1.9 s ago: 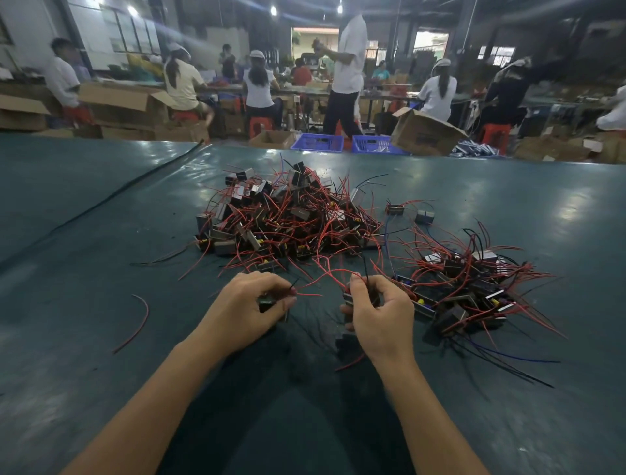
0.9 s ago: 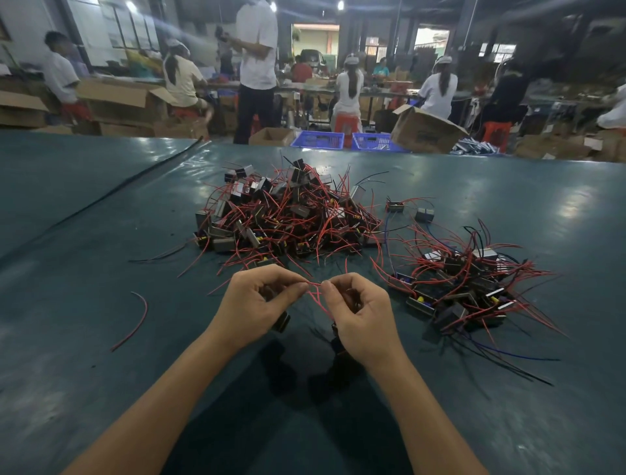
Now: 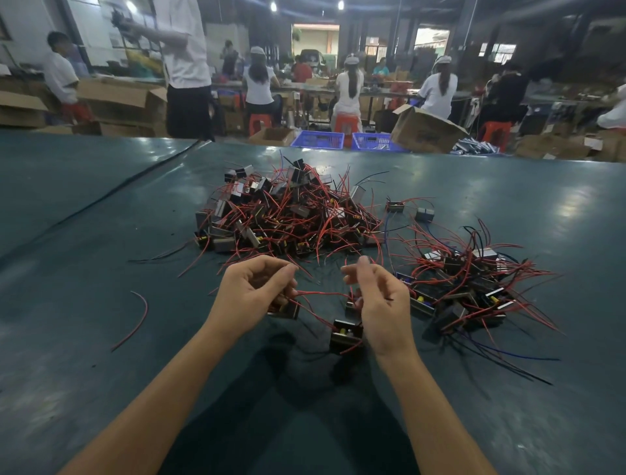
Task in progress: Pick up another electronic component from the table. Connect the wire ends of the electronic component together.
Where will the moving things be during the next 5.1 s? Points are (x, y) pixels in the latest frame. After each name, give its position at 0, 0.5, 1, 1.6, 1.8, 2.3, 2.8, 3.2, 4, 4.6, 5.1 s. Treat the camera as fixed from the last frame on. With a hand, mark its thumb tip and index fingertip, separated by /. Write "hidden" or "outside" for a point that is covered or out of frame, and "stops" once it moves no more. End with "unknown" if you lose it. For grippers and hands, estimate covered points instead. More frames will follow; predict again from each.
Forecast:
black component with red and black wires: (284, 308) (280, 312) (276, 317) (285, 329) (292, 320) (295, 322) (302, 327) (308, 324) (299, 324) (297, 329) (300, 323)
black component with red and black wires: (345, 336) (305, 334) (309, 331) (315, 324) (323, 314) (325, 349) (318, 353) (332, 347) (332, 345) (333, 344) (324, 348)
left hand: (292, 270)/(297, 272) (222, 226)/(225, 226) (287, 267)/(288, 268) (303, 288)/(308, 282) (304, 292)/(311, 278) (307, 288)/(309, 281) (315, 286)/(320, 284) (316, 286)/(319, 285) (316, 292)/(319, 292) stops
right hand: (364, 258)/(340, 275) (363, 249)/(333, 276) (345, 277)/(340, 259) (328, 280)/(325, 272) (329, 277)/(324, 268) (313, 289)/(313, 280) (317, 288)/(313, 275) (315, 288)/(327, 262) (318, 278)/(316, 285) (318, 280)/(318, 284) (317, 286)/(320, 308)

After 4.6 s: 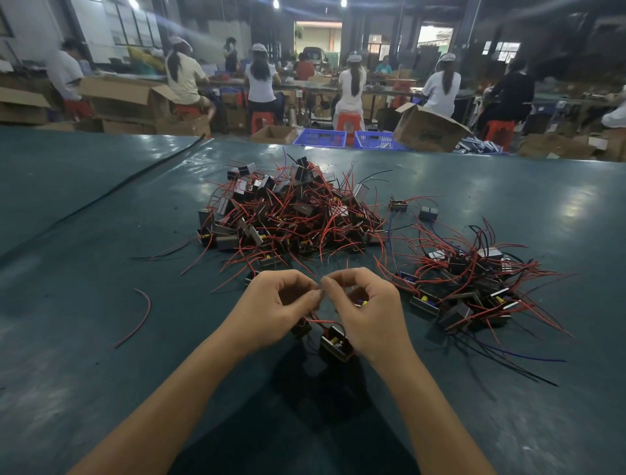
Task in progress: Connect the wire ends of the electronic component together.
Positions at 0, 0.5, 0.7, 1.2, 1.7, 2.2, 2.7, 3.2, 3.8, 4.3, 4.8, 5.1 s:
black component with red and black wires: (337, 344) (329, 347) (330, 346) (317, 353) (318, 353) (322, 353) (320, 353) stops
right hand: (323, 280)/(323, 283) (322, 285)/(324, 307) (325, 284)/(327, 311) (317, 289)/(324, 302) (317, 283)/(317, 293) (322, 287)/(327, 312) (318, 297)/(314, 287) (319, 289)/(322, 302) (321, 292)/(331, 313) (317, 294)/(318, 293) (315, 296)/(321, 298) (317, 292)/(327, 306)

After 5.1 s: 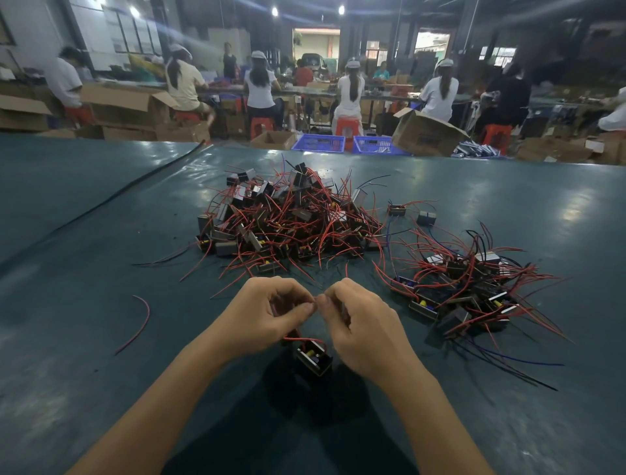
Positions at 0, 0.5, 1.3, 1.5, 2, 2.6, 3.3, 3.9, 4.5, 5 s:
black component with red and black wires: (291, 336) (290, 330) (290, 321) (298, 317) (292, 329) (303, 329) hidden hidden (276, 338) (269, 341)
black component with red and black wires: (314, 357) (309, 355) (313, 355) (314, 353) (320, 352) (331, 355) (303, 357) (307, 346) (308, 355) (307, 348)
left hand: (311, 306)/(314, 305) (308, 298)/(311, 297) (298, 287)/(309, 284) (298, 315)/(302, 303) (310, 301)/(309, 300) (318, 293)/(332, 295) (317, 292)/(316, 294) (312, 292)/(312, 292) (308, 290)/(313, 294) (314, 296)/(312, 293)
right hand: (316, 297)/(326, 311) (314, 287)/(316, 299) (333, 285)/(332, 314) (340, 283)/(332, 308) (307, 290)/(310, 295) (318, 280)/(311, 289) (323, 289)/(331, 304) (318, 293)/(323, 292) (317, 293)/(321, 286) (322, 283)/(329, 315)

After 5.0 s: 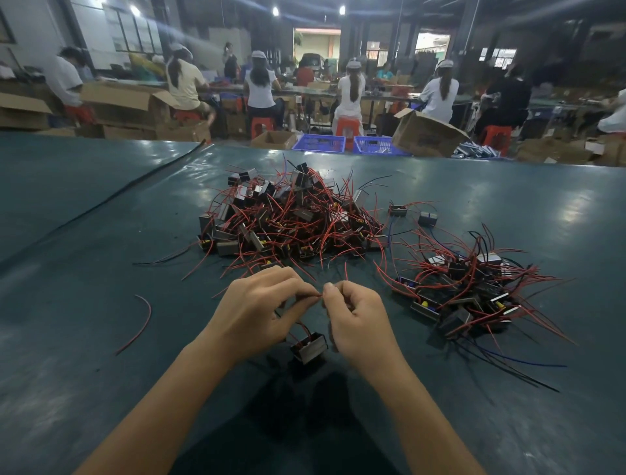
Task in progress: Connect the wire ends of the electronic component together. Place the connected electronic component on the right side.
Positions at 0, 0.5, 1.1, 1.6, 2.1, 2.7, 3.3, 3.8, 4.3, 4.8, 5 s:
black component with red and black wires: (271, 341) (264, 344) (271, 331) (300, 342) (356, 265) hidden hidden hidden hidden hidden hidden
black component with red and black wires: (309, 349) (311, 350) (321, 342) (306, 351) hidden hidden hidden hidden hidden hidden hidden
black and yellow wired component: hidden hidden (359, 310) (359, 310) (359, 310) (352, 318) (347, 324) (375, 327) (314, 311) (299, 314) (297, 313)
left hand: (317, 296)/(315, 294) (290, 280)/(296, 275) (286, 280)/(290, 288) (308, 290)/(302, 290) (274, 249)/(287, 256) (308, 305)/(309, 286) (291, 303)/(294, 284) (360, 344)/(348, 336) (285, 288)/(290, 283) (257, 292)/(269, 259) (262, 284)/(269, 273)
right hand: (324, 283)/(332, 315) (338, 273)/(342, 305) (357, 258)/(353, 275) (293, 313)/(304, 287) (398, 245)/(392, 248) (356, 294)/(362, 286) (322, 321)/(327, 291) (409, 287)/(386, 276) (398, 294)/(389, 294) (314, 321)/(315, 302) (332, 308)/(326, 298)

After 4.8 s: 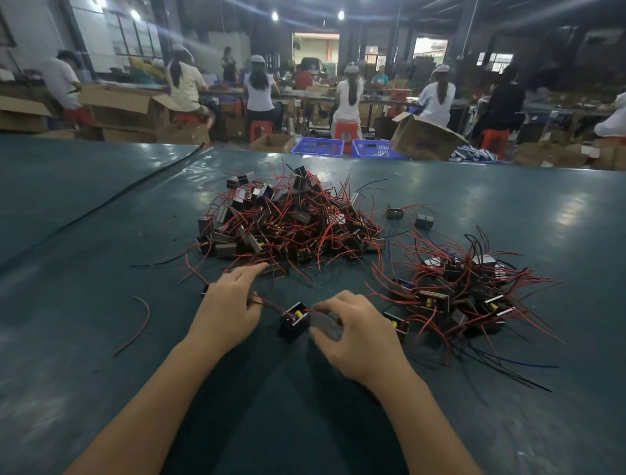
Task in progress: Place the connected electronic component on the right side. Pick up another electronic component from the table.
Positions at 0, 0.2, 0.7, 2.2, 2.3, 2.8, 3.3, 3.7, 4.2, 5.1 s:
black and yellow wired component: (206, 291) hidden hidden (259, 342) (260, 342) (261, 339) (283, 344) (290, 341) (247, 371) (258, 366)
black and yellow wired component: (295, 316) (293, 314) (307, 320) (310, 338) (311, 339) (325, 339) (325, 338) (329, 338) (318, 347) (316, 354)
left hand: (254, 294)/(266, 262) (259, 286)/(266, 275) (261, 274)/(260, 261) (303, 292)/(304, 281) (302, 287)/(307, 279) (234, 243)/(248, 264) (249, 300)/(244, 284) (264, 283)/(271, 278) (303, 301)/(308, 299) (310, 296)/(312, 298)
right hand: (310, 323)/(311, 304) (328, 310)/(322, 300) (340, 274)/(318, 315) (301, 311)/(309, 302) (307, 308)/(312, 304) (330, 296)/(328, 300) (333, 292)/(331, 299) (330, 293)/(331, 292) (312, 300)/(310, 292) (311, 297)/(310, 292)

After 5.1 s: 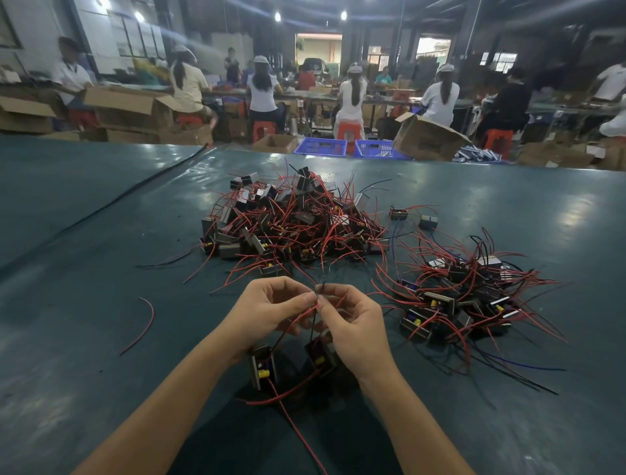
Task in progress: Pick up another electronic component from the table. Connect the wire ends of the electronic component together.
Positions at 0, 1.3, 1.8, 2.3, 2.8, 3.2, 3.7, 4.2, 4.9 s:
black and yellow wired component: (322, 356) (315, 356) (290, 362) (287, 361) (282, 358) (285, 362) (290, 354) (291, 347) (288, 357)
left hand: (315, 297)/(317, 299) (312, 288)/(318, 296) (319, 295)/(322, 308) (318, 296)/(320, 304) (317, 294)/(316, 300) (314, 292)/(315, 296) (311, 284)/(314, 288) (314, 286)/(317, 296) (331, 311)/(332, 315)
right hand: (316, 298)/(315, 293) (312, 299)/(323, 280) (341, 292)/(326, 281) (326, 291)/(321, 291) (320, 298)/(316, 289) (323, 289)/(323, 287) (314, 300)/(324, 291) (323, 300)/(324, 287) (324, 296)/(329, 314)

